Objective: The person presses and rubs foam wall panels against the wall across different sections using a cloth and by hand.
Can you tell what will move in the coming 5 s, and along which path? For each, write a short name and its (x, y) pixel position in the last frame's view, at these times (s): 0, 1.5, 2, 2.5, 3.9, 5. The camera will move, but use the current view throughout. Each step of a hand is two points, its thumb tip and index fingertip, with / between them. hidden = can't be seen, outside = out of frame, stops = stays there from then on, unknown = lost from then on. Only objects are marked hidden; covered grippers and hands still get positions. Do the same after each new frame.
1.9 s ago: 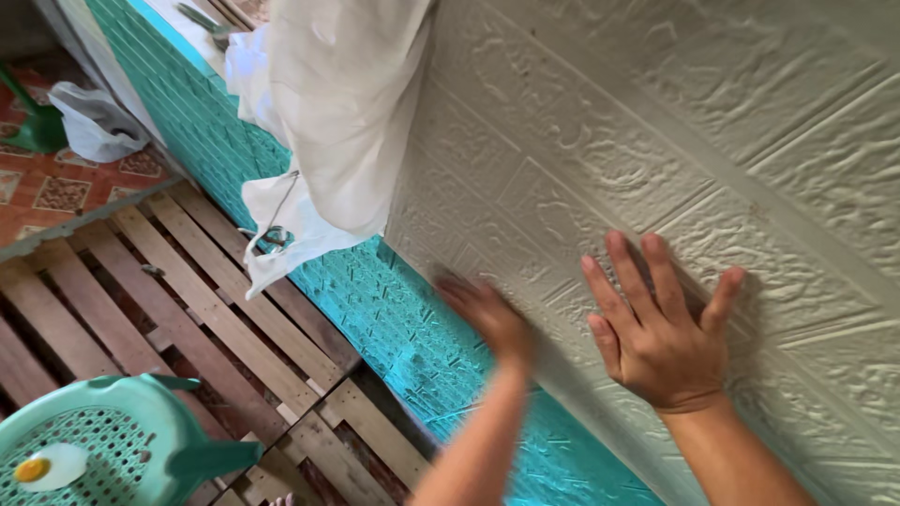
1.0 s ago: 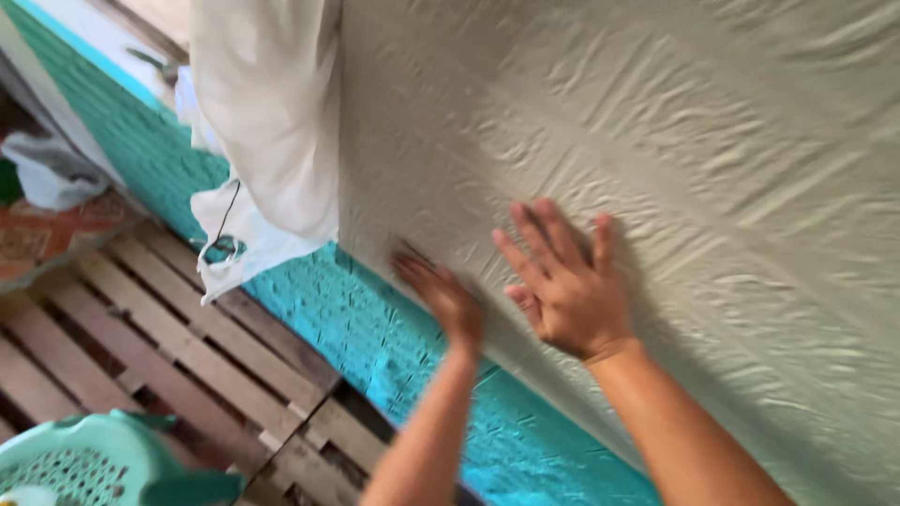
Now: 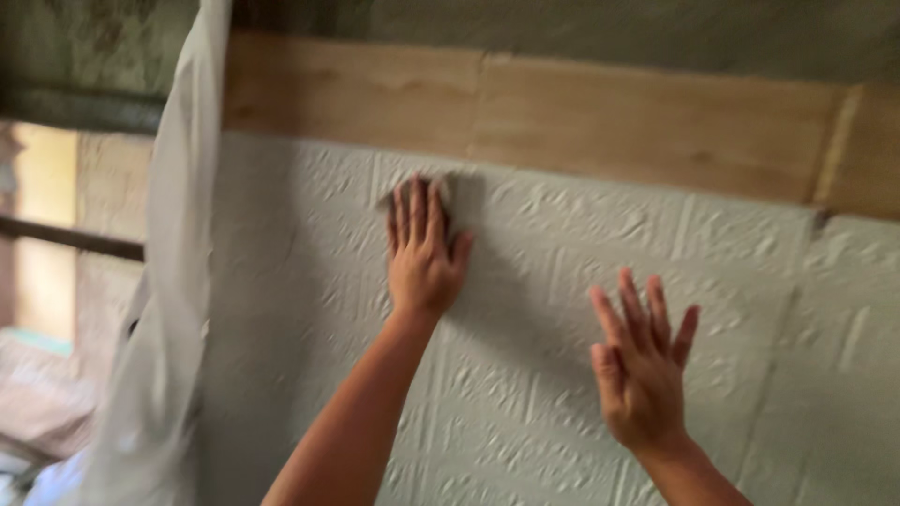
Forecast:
gray-brown cloth: (419, 195) (746, 201) (460, 195) (747, 320) (464, 400) outside
left hand: (465, 231)/(430, 183) (732, 250)/(752, 180) (485, 224)/(474, 184) (744, 367)/(759, 322) (468, 433)/(474, 400) outside
right hand: (600, 344)/(598, 293) (778, 330)/(804, 281) (760, 340)/(777, 285) (794, 367)/(821, 309) (747, 483)/(754, 421) outside/(697, 471)

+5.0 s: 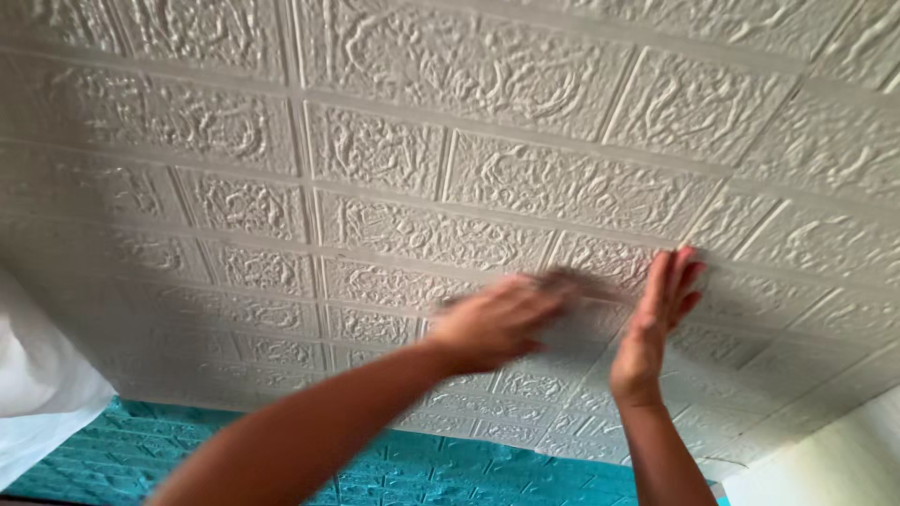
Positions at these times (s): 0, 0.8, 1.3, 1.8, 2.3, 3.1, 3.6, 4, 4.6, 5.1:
gray-brown cloth: (548, 287) (487, 342) (463, 363) (541, 383) (428, 391) (491, 420) (364, 380) (535, 429) (847, 317) outside
left hand: (546, 352)/(576, 302) (477, 398)/(523, 372) (442, 392)/(485, 384) (524, 412)/(573, 408) (414, 412)/(455, 412) (473, 429)/(512, 443) (357, 425)/(391, 416) (528, 386)/(567, 394) (882, 220)/(864, 231) outside
right hand: (646, 320)/(672, 253) (670, 328)/(682, 266) (630, 372)/(637, 329) (639, 379)/(633, 337) (621, 396)/(628, 350) (609, 398)/(611, 349) (618, 392)/(608, 354) (613, 424)/(567, 386) outside outside

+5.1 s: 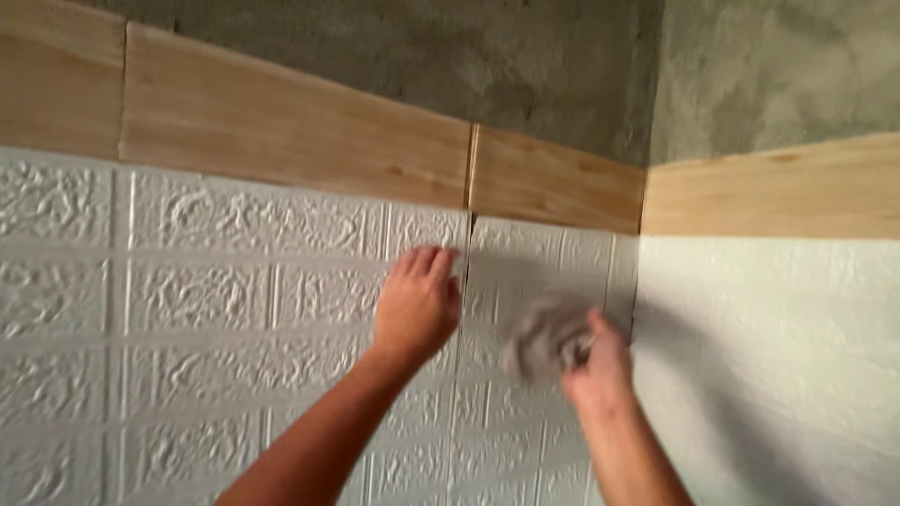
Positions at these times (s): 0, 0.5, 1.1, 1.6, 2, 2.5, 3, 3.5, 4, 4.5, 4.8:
gray-brown cloth: (546, 340) (498, 139) (619, 164) (568, 170) (555, 247) (527, 251) (455, 219) (596, 260) (470, 330) (462, 302) (472, 384)
left hand: (453, 280)/(451, 255) (409, 225)/(385, 171) (408, 226)/(384, 173) (405, 234)/(378, 179) (413, 242)/(388, 190) (434, 268)/(407, 216) (422, 265)/(412, 217) (426, 266)/(409, 219) (429, 269)/(413, 221) (431, 271)/(415, 224) (443, 283)/(429, 234)
right hand: (593, 301)/(571, 300) (459, 133)/(477, 105) (582, 137)/(605, 137) (528, 174)/(559, 143) (509, 241)/(554, 220) (499, 260)/(539, 232) (432, 242)/(445, 199) (565, 267)/(592, 247) (439, 349)/(465, 303) (429, 319)/(449, 279) (441, 405)/(461, 363)

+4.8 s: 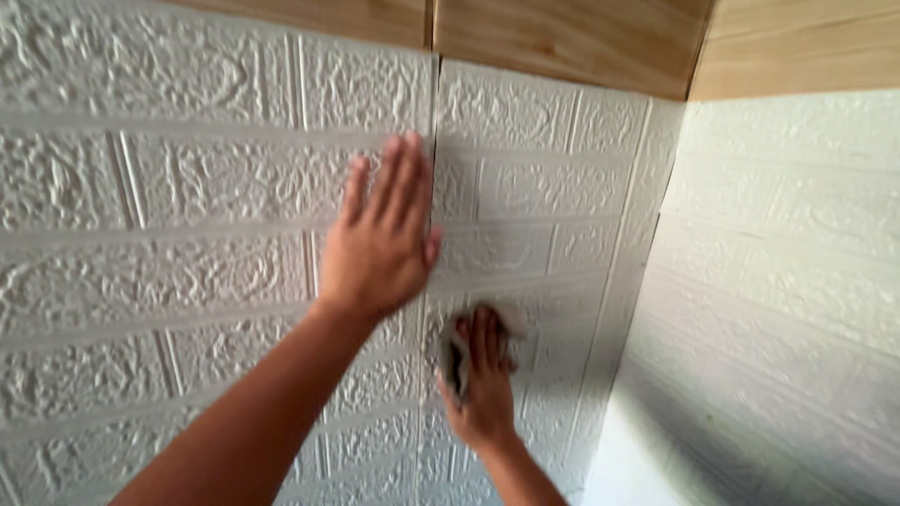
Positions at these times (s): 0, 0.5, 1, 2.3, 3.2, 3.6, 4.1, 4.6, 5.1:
gray-brown cloth: (475, 344) (568, 214) (568, 238) (649, 276) (537, 288) (610, 301) (503, 384) (669, 348) (527, 400)
left hand: (438, 225)/(418, 155) (475, 289)/(462, 225) (470, 285)/(456, 221) (479, 275)/(462, 207) (473, 322)/(466, 261) (481, 334)/(485, 273) (498, 336)/(494, 276) (501, 404)/(499, 338) (507, 396)/(500, 328)
right hand: (438, 368)/(463, 319) (522, 228)/(581, 188) (524, 252)/(577, 211) (610, 292)/(655, 269) (497, 290)/(539, 258) (573, 314)/(601, 276) (448, 412)/(488, 359) (640, 346)/(685, 347) (440, 442)/(495, 395)

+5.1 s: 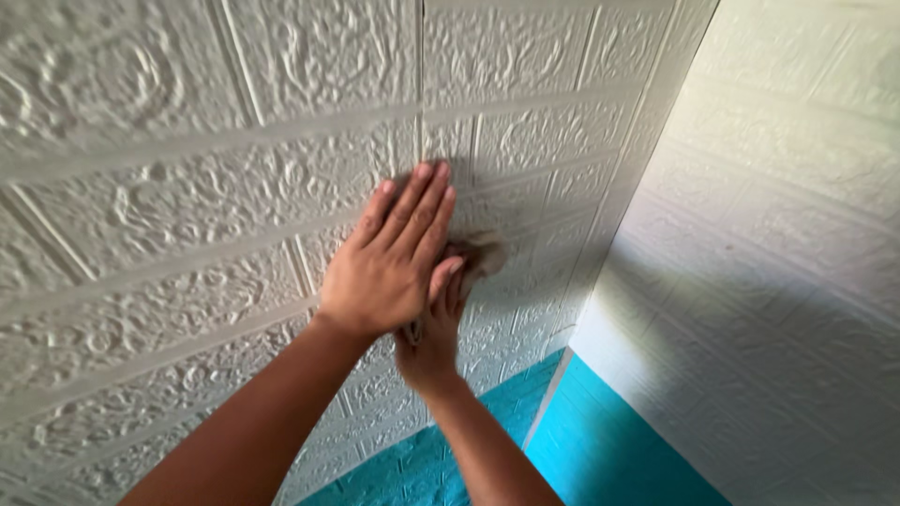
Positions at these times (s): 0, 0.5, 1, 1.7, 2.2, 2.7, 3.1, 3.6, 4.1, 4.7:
gray-brown cloth: (475, 261) (613, 239) (463, 314) (477, 345) (554, 295) (533, 331) (518, 357) (527, 369) (520, 321) (574, 189)
left hand: (455, 259)/(442, 187) (456, 265)/(440, 190) (451, 348)/(442, 285) (438, 357)/(431, 301) (449, 380)/(443, 327) (441, 376)/(433, 322) (439, 386)/(446, 342) (457, 388)/(458, 347) (475, 380)/(475, 336) (507, 325)/(502, 276)
right hand: (389, 311)/(443, 260) (579, 242)/(625, 239) (385, 348)/(427, 312) (443, 347)/(461, 331) (522, 298)/(552, 301) (406, 411)/(414, 386) (498, 357)/(490, 347) (527, 363)/(512, 354) (539, 302)/(524, 301) (608, 158)/(583, 153)

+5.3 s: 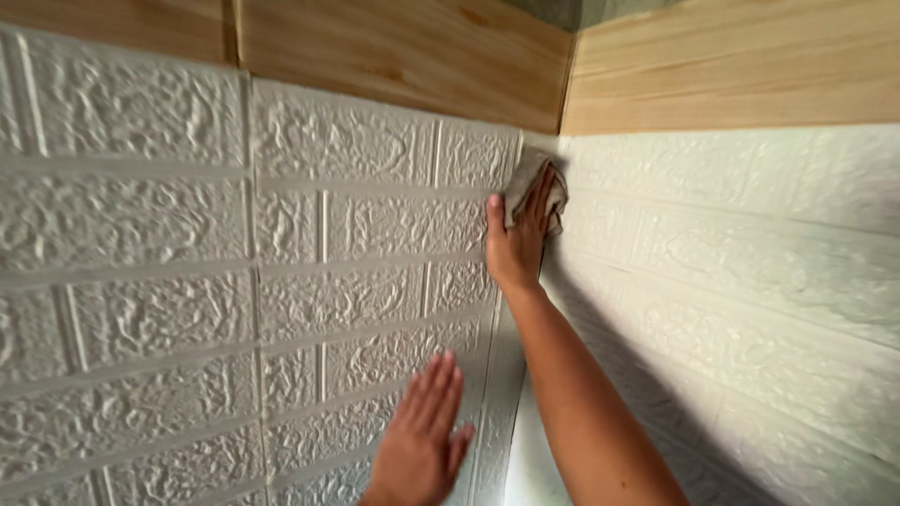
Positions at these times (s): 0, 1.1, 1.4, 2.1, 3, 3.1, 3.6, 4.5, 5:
gray-brown cloth: (536, 190) outside outside (515, 396) (504, 125) (508, 160) (501, 358) (523, 449) outside
left hand: (470, 428)/(456, 373) outside outside (501, 360)/(508, 363) (512, 185)/(509, 140) (514, 216)/(512, 173) (483, 390)/(493, 362) (509, 500)/(525, 462) outside
right hand: (494, 200)/(545, 171) outside outside (580, 388)/(551, 382) (606, 320)/(579, 303) (601, 330)/(576, 314) (585, 380)/(563, 368) outside outside

